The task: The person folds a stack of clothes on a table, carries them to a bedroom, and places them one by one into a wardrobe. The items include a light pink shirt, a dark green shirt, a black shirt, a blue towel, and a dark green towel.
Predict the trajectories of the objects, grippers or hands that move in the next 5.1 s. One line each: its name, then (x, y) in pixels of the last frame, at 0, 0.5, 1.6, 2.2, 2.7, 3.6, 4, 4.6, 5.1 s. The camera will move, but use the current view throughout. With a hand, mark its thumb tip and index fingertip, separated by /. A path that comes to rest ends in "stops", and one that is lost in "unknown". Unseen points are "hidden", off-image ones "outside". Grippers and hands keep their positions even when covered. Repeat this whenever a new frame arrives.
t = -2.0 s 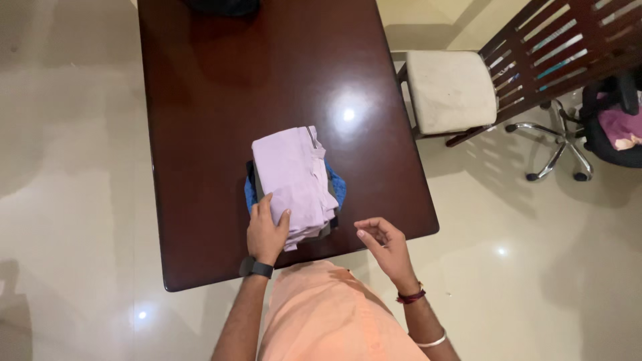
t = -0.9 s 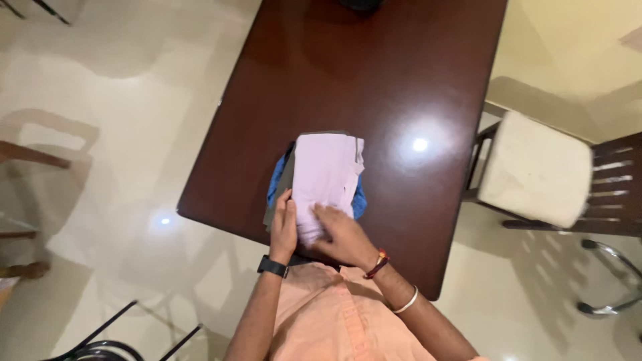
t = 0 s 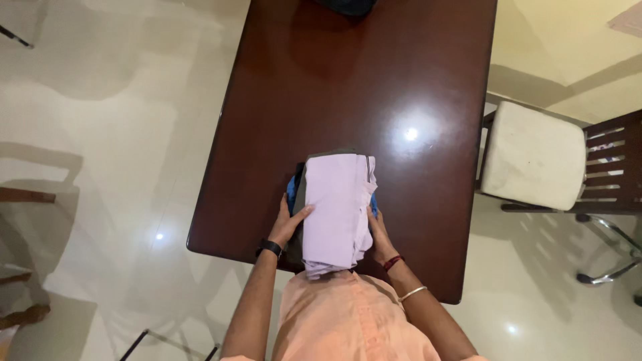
light pink shirt: (336, 212) (340, 213) (365, 231) (366, 212) (334, 228) (220, 281) (168, 279) (86, 241) (36, 216)
stack of folded green, black and blue clothes: (327, 211) (326, 211) (342, 232) (337, 228) (308, 249) (189, 308) (132, 304) (38, 262) outside
left hand: (311, 207)/(284, 194) (295, 196)/(282, 203) (313, 227)/(305, 220) (313, 244)/(292, 220) (285, 282)/(259, 257) (156, 356)/(155, 328) (108, 338)/(115, 319) (5, 305)/(19, 286) outside
right hand: (369, 209)/(365, 203) (359, 208)/(368, 199) (378, 222)/(380, 216) (377, 201)/(366, 188) (344, 207)/(337, 198) (234, 257)/(236, 238) (176, 259)/(185, 237) (99, 217)/(110, 194) (53, 193)/(71, 174)

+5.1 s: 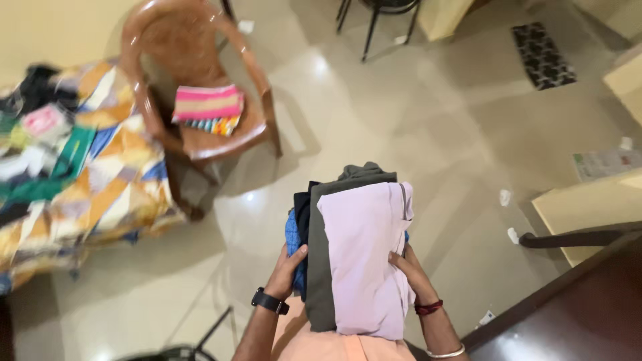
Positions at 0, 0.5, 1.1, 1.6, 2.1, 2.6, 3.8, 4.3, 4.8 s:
light pink shirt: (366, 258) (353, 205) (397, 154) (412, 121) (437, 87) (489, 67) (565, 38) (607, 41) (635, 53)
stack of folded green, black and blue clothes: (346, 249) (343, 197) (391, 145) (406, 113) (433, 78) (487, 58) (566, 32) (608, 35) (635, 45)
left hand: (304, 247)/(304, 232) (305, 186)/(311, 183) (354, 133)/(358, 138) (375, 99)/(376, 105) (405, 62)/(405, 70) (458, 46)/(456, 54) (551, 13)/(548, 24) (593, 8)/(583, 27) (630, 22)/(621, 33)
right hand: (391, 255)/(392, 235) (382, 206)/(398, 191) (427, 151)/(445, 142) (441, 118)/(457, 119) (467, 84)/(475, 96) (525, 61)/(537, 78) (592, 40)/(594, 65) (637, 42)/(633, 65) outside

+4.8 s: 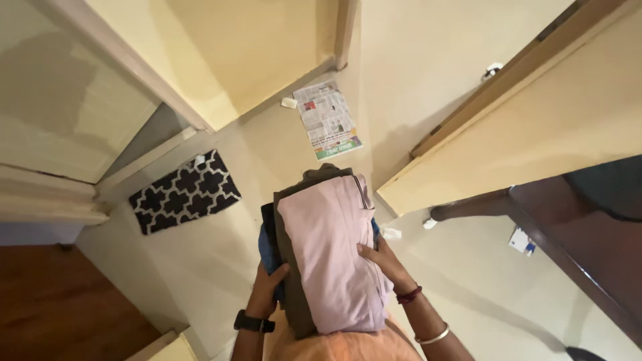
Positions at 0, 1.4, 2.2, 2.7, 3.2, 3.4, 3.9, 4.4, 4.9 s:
light pink shirt: (333, 253) (337, 118) (424, 58) (497, 8) outside outside outside outside outside
stack of folded green, black and blue clothes: (319, 251) (325, 111) (413, 50) outside outside outside outside outside outside
left hand: (287, 266)/(281, 249) (296, 99)/(300, 96) (391, 24)/(390, 28) outside outside outside outside outside outside
right hand: (359, 246)/(361, 225) (358, 119)/(370, 123) (445, 63)/(445, 71) (512, 15)/(509, 25) outside outside outside outside outside

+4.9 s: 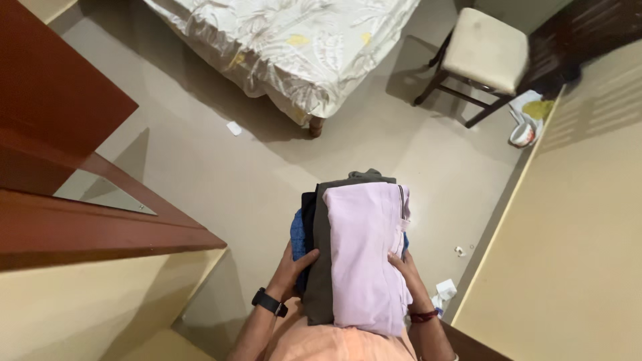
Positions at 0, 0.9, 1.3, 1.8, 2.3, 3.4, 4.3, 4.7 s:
light pink shirt: (367, 256) (367, 146) (347, 130) (303, 92) (251, 71) outside outside outside
stack of folded green, black and blue clothes: (348, 250) (349, 145) (331, 133) (286, 95) (236, 75) (205, 2) outside outside
left hand: (317, 252)/(307, 230) (323, 145)/(310, 138) (307, 138)/(296, 138) (258, 100)/(250, 102) (202, 75)/(199, 76) (176, 5)/(168, 13) outside outside
right hand: (390, 255)/(389, 241) (384, 138)/(382, 138) (364, 116)/(360, 117) (317, 77)/(319, 82) (267, 59)/(271, 63) outside outside outside

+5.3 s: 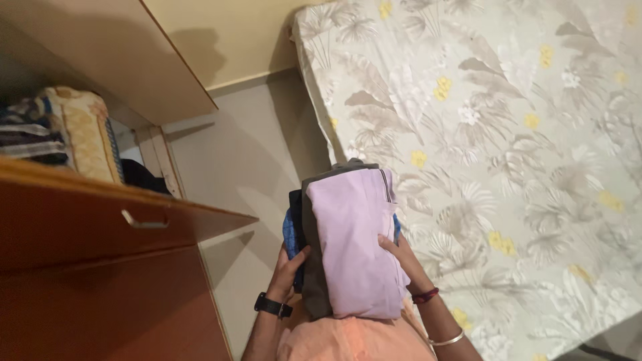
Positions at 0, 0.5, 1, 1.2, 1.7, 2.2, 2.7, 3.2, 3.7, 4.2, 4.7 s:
light pink shirt: (355, 243) (350, 187) (374, 163) (383, 162) (390, 138) (358, 118) (359, 95) (359, 87) (341, 68) (327, 53) (344, 54)
stack of folded green, black and blue clothes: (341, 240) (338, 182) (363, 157) (371, 152) (377, 119) (343, 97) (347, 75) (347, 69) (331, 44) (320, 26) (339, 28)
left hand: (308, 248)/(304, 230) (306, 197)/(300, 185) (329, 162)/(321, 150) (340, 150)/(332, 139) (350, 107)/(347, 105) (316, 86)/(317, 84) (319, 71)/(320, 70) (318, 67)/(317, 65) (305, 34)/(308, 39) (298, 16)/(305, 28) (316, 20)/(320, 32)
right hand: (379, 237)/(376, 226) (376, 179)/(375, 168) (399, 158)/(391, 153) (404, 160)/(396, 156) (409, 142)/(401, 146) (376, 122)/(378, 125) (380, 95)/(381, 101) (381, 88)/(380, 91) (361, 73)/(362, 82) (346, 61)/(351, 74) (364, 59)/(365, 70)

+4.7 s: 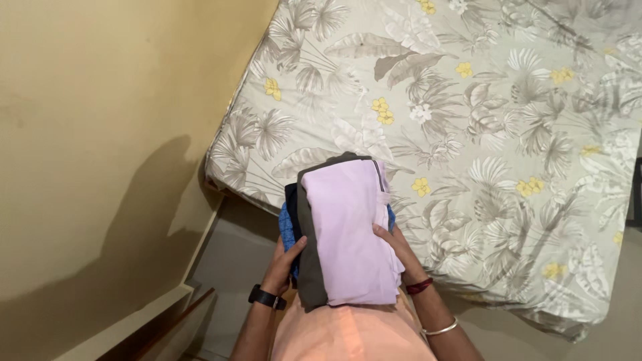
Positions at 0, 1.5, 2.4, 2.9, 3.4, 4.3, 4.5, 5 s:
light pink shirt: (349, 233) (318, 163) (321, 177) (323, 169) (338, 157) (362, 173) (365, 167) (351, 178)
stack of folded green, black and blue clothes: (335, 231) (306, 156) (311, 169) (309, 164) stops
left hand: (304, 239)/(299, 224) (284, 162)/(280, 157) (287, 175)/(283, 161) (310, 160)/(300, 151) (325, 185)/(334, 173) (330, 158)/(350, 161) (341, 171)/(348, 162) (304, 192)/(289, 178)
right hand: (375, 227)/(369, 217) (333, 161)/(333, 163) (334, 177)/(336, 180) (335, 177)/(351, 171) (331, 160)/(343, 159) (394, 166)/(383, 159) (396, 164)/(389, 156) (366, 178)/(359, 174)

